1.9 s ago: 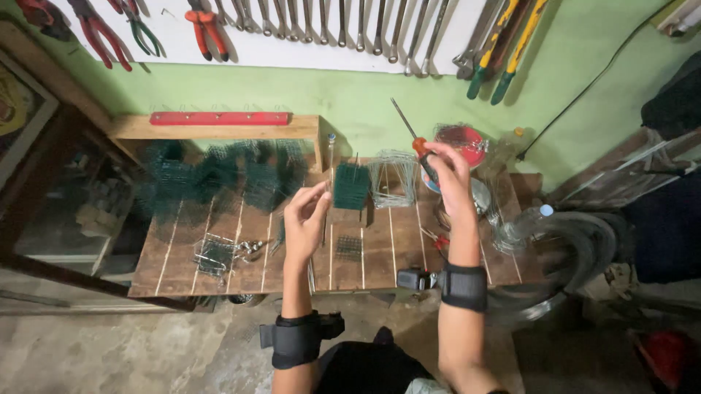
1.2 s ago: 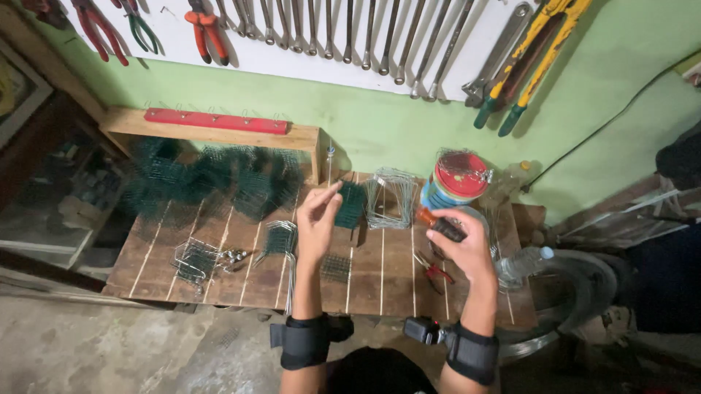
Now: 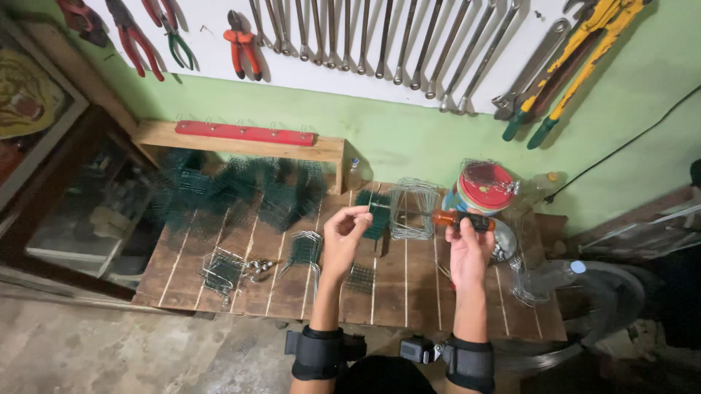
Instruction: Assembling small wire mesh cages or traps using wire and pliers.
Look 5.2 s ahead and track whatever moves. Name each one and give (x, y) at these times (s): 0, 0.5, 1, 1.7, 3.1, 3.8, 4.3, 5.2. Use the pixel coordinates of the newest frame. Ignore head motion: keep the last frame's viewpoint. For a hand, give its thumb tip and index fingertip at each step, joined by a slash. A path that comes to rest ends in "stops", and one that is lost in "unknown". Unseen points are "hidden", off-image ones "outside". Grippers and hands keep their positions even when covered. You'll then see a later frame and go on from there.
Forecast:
screwdriver with orange and black handle: (433, 216) (428, 219) (422, 217) (408, 232) (397, 231) (399, 230) (400, 231) (403, 225)
thin metal wire piece: (367, 210) (363, 212) (357, 211) (351, 214) stops
left hand: (366, 217)/(368, 211) (364, 219)/(365, 209) (358, 218)/(359, 207) (352, 221)/(354, 214) (350, 222)/(354, 218) stops
right hand: (466, 221)/(473, 210) (461, 227)/(467, 217) (455, 224)/(462, 214) (431, 241)/(436, 235) (406, 238)/(401, 233) (408, 239)/(404, 231) (410, 242)/(406, 235) (408, 239)/(407, 216)

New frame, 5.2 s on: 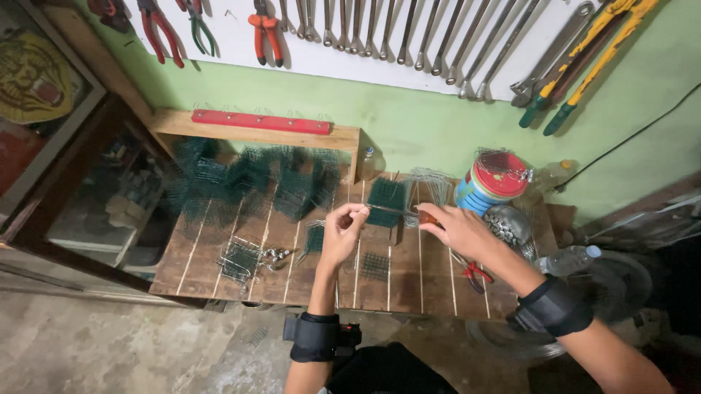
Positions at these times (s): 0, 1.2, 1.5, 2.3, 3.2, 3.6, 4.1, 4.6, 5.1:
left hand: (367, 211)/(370, 213) (364, 212)/(368, 214) (365, 212)/(368, 209) (370, 210)/(371, 205) (372, 211)/(372, 203) (373, 210)/(373, 203) (368, 207)/(367, 197) (372, 210)/(372, 203) (373, 211)/(374, 203)
right hand: (422, 229)/(420, 206) (420, 233)/(400, 210) (419, 239)/(399, 213) (419, 234)/(401, 209) (422, 234)/(404, 213) (434, 217)/(401, 208) (418, 234)/(398, 210) (422, 232)/(404, 211) (421, 225)/(402, 210)

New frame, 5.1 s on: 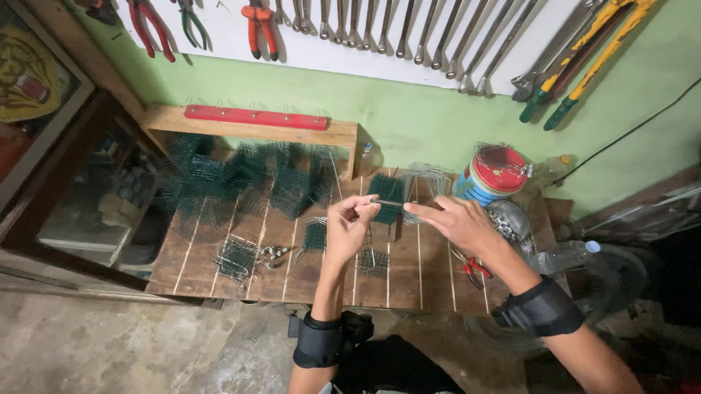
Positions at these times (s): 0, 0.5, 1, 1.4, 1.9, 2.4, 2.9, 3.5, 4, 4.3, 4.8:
screwdriver with orange and black handle: (416, 208) (419, 207) (419, 207) (411, 207) (418, 217) (429, 227) (430, 225) (432, 234) (429, 231) (427, 227) (433, 240)
thin metal wire piece: (370, 204) (374, 203) (377, 203) (364, 202) (369, 210) (379, 217) (378, 221) stops
left hand: (376, 207)/(378, 199) (382, 208)/(382, 198) (383, 206)/(382, 197) (363, 208)/(368, 192) (366, 217)/(374, 208) (375, 226)/(384, 218) (376, 231)/(383, 225) stops
right hand: (425, 221)/(406, 205) (437, 211)/(407, 203) (427, 210)/(406, 203) (429, 212)/(400, 201) (426, 232)/(412, 199) (444, 244)/(417, 216) (436, 242)/(417, 221) (442, 251)/(420, 221) (439, 248)/(420, 225) (439, 245)/(420, 224) (442, 251)/(421, 231)

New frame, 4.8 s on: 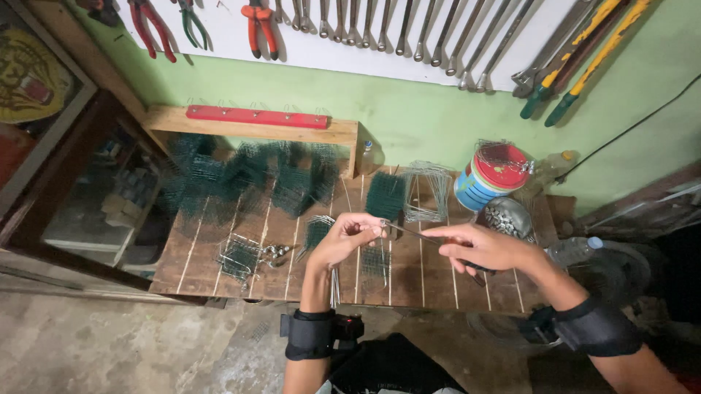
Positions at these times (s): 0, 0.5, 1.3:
screwdriver with orange and black handle: (434, 240) (432, 237) (424, 222)
right hand: (443, 251)/(422, 230) (435, 252)/(436, 240) (425, 229)/(426, 217)

